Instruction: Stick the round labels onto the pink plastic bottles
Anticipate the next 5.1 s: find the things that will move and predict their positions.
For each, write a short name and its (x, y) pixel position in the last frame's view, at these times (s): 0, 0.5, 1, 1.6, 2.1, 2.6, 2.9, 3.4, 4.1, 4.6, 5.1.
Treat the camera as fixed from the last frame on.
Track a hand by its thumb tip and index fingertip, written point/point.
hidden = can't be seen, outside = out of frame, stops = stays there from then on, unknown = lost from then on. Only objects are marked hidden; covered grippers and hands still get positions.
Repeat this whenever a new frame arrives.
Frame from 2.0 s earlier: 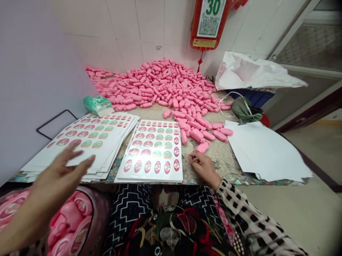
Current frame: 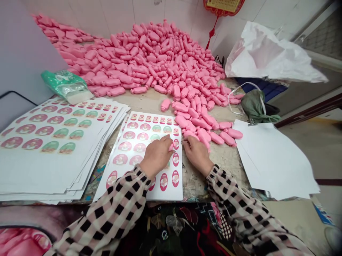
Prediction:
small thin metal blade: (184, 140) (181, 142) (181, 142) (181, 142) (180, 139) (180, 139) (181, 142) (181, 145) (179, 150) (182, 144) (179, 142)
left hand: (171, 151)/(172, 145) (173, 151)/(172, 144) (174, 151)/(174, 141) (173, 152)/(174, 140) (173, 152)/(174, 142) (173, 152)/(174, 141) (174, 152)/(174, 141) (174, 152)/(174, 140) stops
right hand: (185, 142)/(183, 142) (183, 142)/(183, 143) (184, 141)/(183, 142) (182, 143)/(183, 144) (181, 140)/(182, 142) (181, 139)/(182, 141) (183, 142)/(183, 143) (182, 145)/(182, 146) (181, 149)/(181, 150) (183, 144)/(183, 146) (179, 141)/(183, 145)

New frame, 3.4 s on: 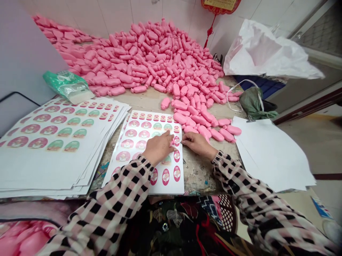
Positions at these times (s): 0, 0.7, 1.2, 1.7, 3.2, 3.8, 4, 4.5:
pink plastic bottle: (172, 143) (172, 143) (172, 143) (171, 142) (170, 151) stops
oval pink label: (176, 141) (176, 141) (176, 141) (177, 141) (171, 151) stops
left hand: (175, 149)/(174, 137) (175, 149)/(174, 138) (175, 149)/(174, 138) (176, 150)/(173, 136) (165, 132)/(181, 138) stops
right hand: (182, 142)/(183, 143) (181, 146)/(182, 147) (183, 141)/(183, 143) (179, 138)/(183, 142) (177, 151)/(181, 153) stops

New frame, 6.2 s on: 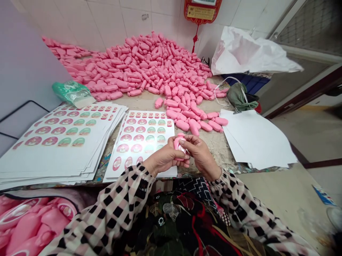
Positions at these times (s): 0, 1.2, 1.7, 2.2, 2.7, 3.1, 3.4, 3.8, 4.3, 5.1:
pink plastic bottle: (194, 127) (194, 127) (189, 158) (164, 155) (166, 151) stops
small thin metal blade: hidden hidden hidden (181, 141) (175, 141) (175, 142) (175, 143) (175, 144) (174, 141) (174, 149)
left hand: (187, 158)/(184, 139) (193, 176)/(194, 165) (183, 164)/(183, 147) (171, 163)/(168, 159) (169, 156)/(166, 151) stops
right hand: (182, 142)/(182, 140) (202, 141)/(205, 138) (199, 157)/(196, 152) (181, 140)/(179, 141) (176, 142)/(176, 142) (176, 142)/(176, 143) (176, 142)/(176, 143) (176, 144)/(176, 145) (174, 141)/(175, 142) (176, 148)/(177, 149)

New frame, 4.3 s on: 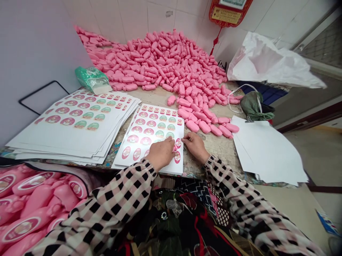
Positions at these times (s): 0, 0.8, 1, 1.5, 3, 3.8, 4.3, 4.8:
oval pink label: (178, 143) (178, 143) (178, 143) (178, 143) (182, 145) (176, 150) (178, 151) (183, 150)
small thin metal blade: (182, 139) (182, 147) (182, 146) (183, 142) hidden hidden hidden hidden
left hand: (177, 153)/(174, 145) (177, 154)/(174, 146) (177, 154)/(175, 145) (179, 157)/(180, 145) (167, 129)/(181, 139) (171, 130)/(187, 139) (172, 130)/(188, 140) (189, 161)/(188, 145)
right hand: (183, 139)/(184, 141) (184, 147)/(185, 148) (184, 146)/(184, 147) (183, 142)/(184, 144) (190, 143)/(193, 146) (181, 151)/(185, 153) (183, 151)/(187, 153) (191, 151)/(193, 153)

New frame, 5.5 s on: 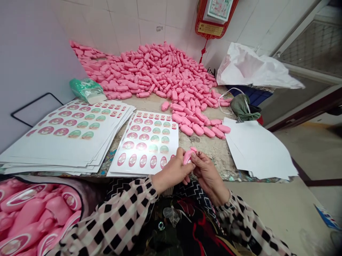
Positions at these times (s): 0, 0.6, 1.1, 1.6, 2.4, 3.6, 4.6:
pink plastic bottle: (189, 157) (206, 170) hidden hidden hidden hidden hidden
pink plastic bottle: (186, 130) (186, 130) (186, 130) (186, 129) (162, 155) (168, 162) (168, 163)
small thin metal blade: hidden hidden hidden hidden (183, 150) (178, 159) (178, 160)
left hand: (197, 163)/(189, 159) (188, 156)/(189, 157) (170, 152)/(172, 150) (170, 155)/(172, 151) (170, 153)/(170, 150) (171, 168)/(170, 155) (171, 169)/(171, 155)
right hand: (193, 154)/(194, 156) (206, 174)/(203, 167) (209, 169)/(205, 169) (186, 131)/(188, 129) (183, 152)/(180, 152) (180, 159)/(180, 160) (180, 160)/(180, 161)

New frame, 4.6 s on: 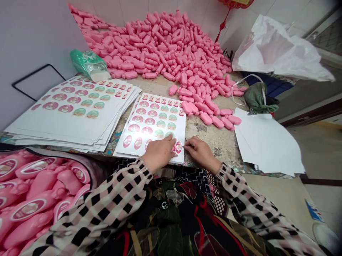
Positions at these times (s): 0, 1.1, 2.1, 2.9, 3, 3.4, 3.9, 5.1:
pink plastic bottle: (174, 149) (174, 149) (165, 142) (174, 146) (174, 146) (175, 147) (177, 146) (227, 183)
oval pink label: (178, 147) (179, 147) (187, 143) (175, 146) (175, 146) (176, 148) (179, 147) (226, 187)
left hand: (176, 155)/(177, 141) (176, 156)/(177, 141) (172, 129)/(177, 133) (170, 125)/(184, 135) (171, 125)/(185, 135) (173, 128)/(187, 138) (185, 160)/(184, 139) (198, 165)/(202, 150)
right hand: (186, 147)/(185, 148) (182, 146)/(185, 148) (191, 142)/(194, 146) (180, 146)/(182, 148) (180, 146)/(182, 148) (181, 148)/(184, 150) (186, 149)/(187, 150) (223, 179)/(225, 178)

